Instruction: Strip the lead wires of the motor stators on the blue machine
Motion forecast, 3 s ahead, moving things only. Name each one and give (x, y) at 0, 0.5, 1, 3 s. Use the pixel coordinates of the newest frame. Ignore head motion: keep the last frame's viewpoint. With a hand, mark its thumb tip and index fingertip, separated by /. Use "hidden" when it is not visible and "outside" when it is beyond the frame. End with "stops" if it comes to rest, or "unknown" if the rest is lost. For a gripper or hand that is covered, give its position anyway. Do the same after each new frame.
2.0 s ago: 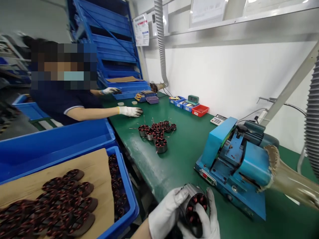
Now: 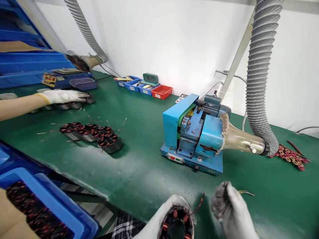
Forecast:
motor stator with copper windings: hidden (188, 231) (186, 216) (196, 189)
right hand: (228, 184)/(223, 193) (213, 195)/(213, 208) (196, 189)/(198, 190) (198, 169)/(196, 169)

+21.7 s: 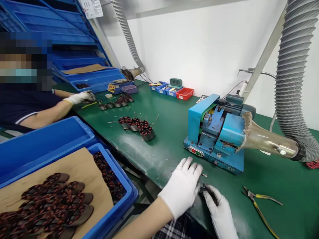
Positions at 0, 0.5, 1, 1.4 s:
left hand: (197, 183)/(201, 170) (201, 196)/(201, 200) (203, 196)/(201, 199) (204, 195)/(201, 200)
right hand: (205, 192)/(203, 186) (207, 195)/(208, 196) (209, 196)/(208, 197) (215, 202)/(211, 191)

